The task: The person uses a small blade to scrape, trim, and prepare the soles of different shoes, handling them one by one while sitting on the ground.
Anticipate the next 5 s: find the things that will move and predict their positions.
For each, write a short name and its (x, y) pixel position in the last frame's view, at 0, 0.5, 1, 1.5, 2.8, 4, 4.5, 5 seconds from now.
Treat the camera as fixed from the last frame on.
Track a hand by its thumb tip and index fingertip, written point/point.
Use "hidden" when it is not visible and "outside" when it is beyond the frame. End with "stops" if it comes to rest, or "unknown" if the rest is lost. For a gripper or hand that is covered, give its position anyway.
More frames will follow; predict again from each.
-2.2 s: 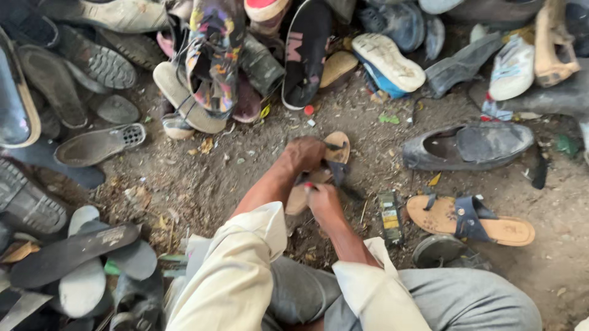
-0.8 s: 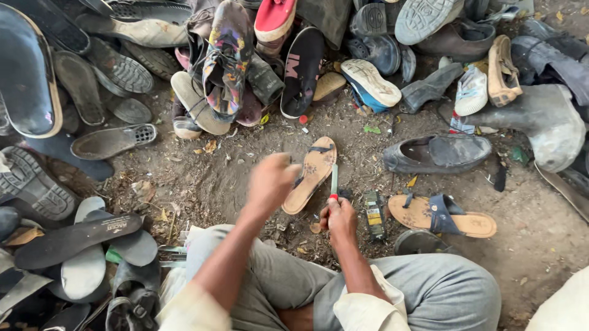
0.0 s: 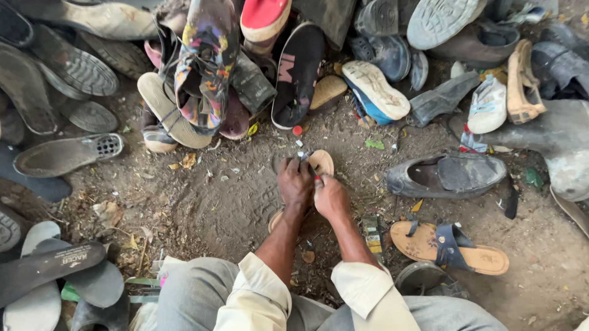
red-handled knife: (317, 178) (315, 184) (316, 185) (397, 190) outside (333, 181) (343, 208) (321, 197)
tan sandal with dark straps: (311, 179) (311, 184) (312, 186) (312, 207) outside hidden hidden hidden
dark gray lace-up shoe: (443, 97) (443, 97) (443, 97) (443, 97) (443, 97) (319, 173) (317, 171) (333, 176)
left hand: (304, 161)/(302, 165) (300, 162)/(298, 158) (292, 156)/(291, 158) (150, 252)/(171, 214) (337, 223)/(324, 189) (315, 202)/(311, 193) (316, 207)/(314, 207) (311, 207)/(311, 205)
right hand: (317, 179)/(320, 182) (317, 192)/(319, 189) (321, 196)/(320, 194) (395, 212)/(388, 212) outside (327, 198)/(338, 186) (356, 226)/(357, 223) (329, 207)/(334, 209)

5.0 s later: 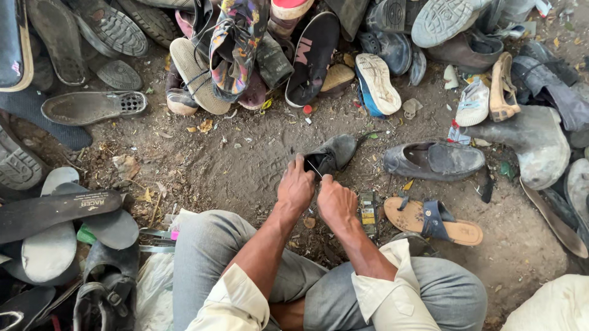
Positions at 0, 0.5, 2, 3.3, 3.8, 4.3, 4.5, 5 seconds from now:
red-handled knife: (318, 172) (324, 186) (323, 196) (320, 194) (310, 197) (335, 197) (334, 192) (328, 197)
dark gray lace-up shoe: (329, 156) (336, 162) (333, 160) (329, 153) (328, 152) (317, 151) stops
left hand: (309, 180)/(309, 179) (308, 178)/(307, 179) (311, 173)/(307, 173) (329, 173)/(320, 172) (315, 183)/(318, 178) (333, 196)/(329, 190) (339, 184)/(337, 178) (340, 177)/(340, 174)
right hand: (325, 181)/(329, 185) (328, 203)/(332, 204) (325, 209)/(329, 209) (314, 195)/(308, 199) (307, 204)/(302, 211) (335, 207)/(328, 214) (336, 199)/(331, 209) (328, 202)/(323, 210)

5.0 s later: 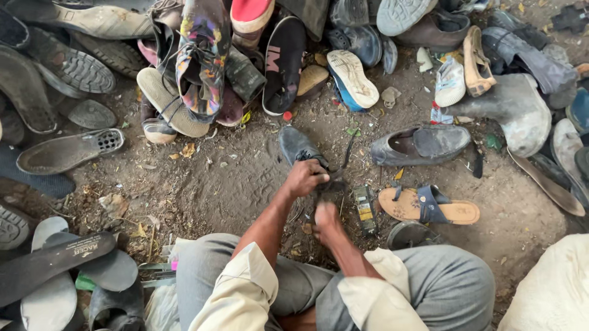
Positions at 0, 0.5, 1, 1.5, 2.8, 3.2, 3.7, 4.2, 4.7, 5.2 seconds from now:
red-handled knife: (320, 198) (314, 205) (322, 190) (317, 191) (310, 200) (309, 208) (308, 202) (304, 226) (300, 227) (307, 192)
dark gray lace-up shoe: (302, 154) (295, 151) (299, 179) (298, 178) (292, 186) (293, 185) (285, 184) (282, 170) (283, 179) (258, 181)
left hand: (327, 178)/(327, 174) (326, 175)/(325, 173) (317, 183)/(310, 177) (310, 169)/(305, 172) (308, 167)/(302, 171) (307, 165)/(302, 169) (298, 161)/(277, 150) (296, 173)/(290, 153) (288, 167)/(278, 150) (299, 206)/(300, 174)
right hand: (321, 203)/(317, 212) (314, 210)/(311, 208) (324, 192)/(326, 197) (318, 198)/(322, 203) (310, 203)/(312, 207) (309, 215)/(311, 216) (312, 204)/(312, 209) (310, 232)/(308, 242) (300, 232)/(298, 232) (304, 193)/(308, 190)

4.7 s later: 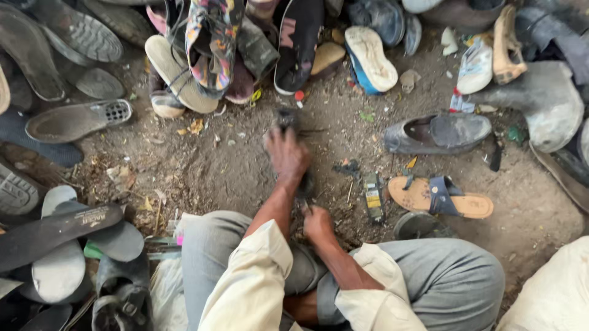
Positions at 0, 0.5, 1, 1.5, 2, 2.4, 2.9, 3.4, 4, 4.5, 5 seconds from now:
red-handled knife: (307, 207) (317, 172) (317, 177) (309, 180) (308, 175) (323, 160) (317, 173) (304, 179) (295, 214) (311, 194) (315, 166)
dark gray lace-up shoe: (294, 156) (268, 157) (266, 164) (267, 163) (270, 160) (272, 162) (273, 159) (274, 160) (273, 158) (285, 156) (270, 151)
left hand: (300, 144)/(291, 127) (308, 184)/(312, 152) (306, 158)/(295, 150) (306, 158)/(295, 152) (311, 143)/(296, 138) (326, 146)/(314, 126) (322, 145)/(314, 127) (324, 140)/(311, 124) (322, 137)/(309, 122) (289, 124)/(291, 120) (75, 150)/(83, 131)
right hand: (307, 211)/(305, 211) (314, 173)/(318, 170) (317, 176)/(321, 183) (310, 187)/(313, 194) (307, 172)/(306, 174) (321, 157)/(322, 159) (314, 173)/(317, 180) (305, 184)/(302, 190) (294, 217)/(290, 216) (322, 205)/(324, 209) (315, 177)/(319, 180)

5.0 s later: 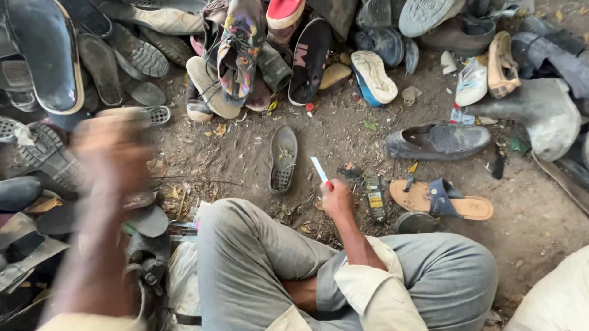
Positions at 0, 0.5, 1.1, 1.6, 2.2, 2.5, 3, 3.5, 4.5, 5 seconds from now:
red-handled knife: (322, 174) (317, 171) (326, 168) (347, 159) (335, 158) (368, 125) (398, 35) (441, 86) (342, 167) (341, 179)
dark gray lace-up shoe: (283, 160) (283, 160) (286, 155) (295, 158) hidden hidden hidden hidden hidden hidden
dusty black shoe: (379, 44) (379, 44) (379, 44) (379, 44) (379, 44) (379, 44) (378, 32) (384, 71) (353, 154) (354, 160)
left hand: (129, 133)/(137, 119) (203, 172)/(184, 170) (297, 169)/(282, 164) (284, 161)/(279, 154) (299, 157)/(284, 145) (316, 181)/(312, 152) (314, 176)/(307, 153) (321, 167)/(309, 156) (327, 169)/(320, 162) (326, 183)/(326, 180)
right hand: (322, 183)/(326, 187) (315, 181)/(321, 182) (320, 180)/(323, 184) (337, 172)/(335, 176) (327, 171)/(327, 175) (352, 128)/(352, 137) (382, 48)/(398, 49) (416, 85)/(425, 88) (349, 183)/(350, 179) (345, 193)/(352, 193)

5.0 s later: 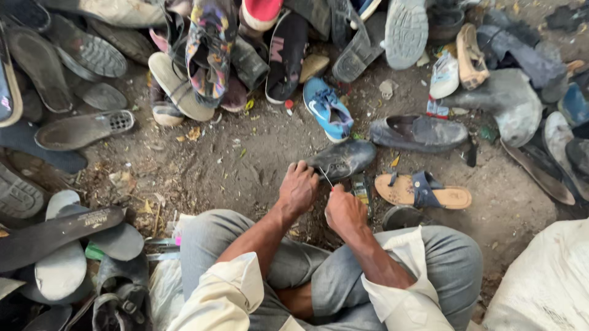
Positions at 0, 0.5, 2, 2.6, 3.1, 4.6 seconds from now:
red-handled knife: (328, 180) (329, 184) (321, 185) (318, 194) (320, 187) hidden
dusty black shoe: (341, 161) (340, 161) (337, 158) (335, 161) (335, 160) (325, 166)
left hand: (313, 185)/(312, 182) (316, 183)/(314, 183) (314, 175)/(311, 176) (310, 172)/(307, 174) (312, 172)/(309, 176) (309, 181)/(302, 185)
right hand: (332, 195)/(339, 194) (336, 208)/(341, 202) (322, 197)/(325, 197) (318, 209)/(321, 206) (322, 193)/(323, 193) (298, 205)/(294, 213)

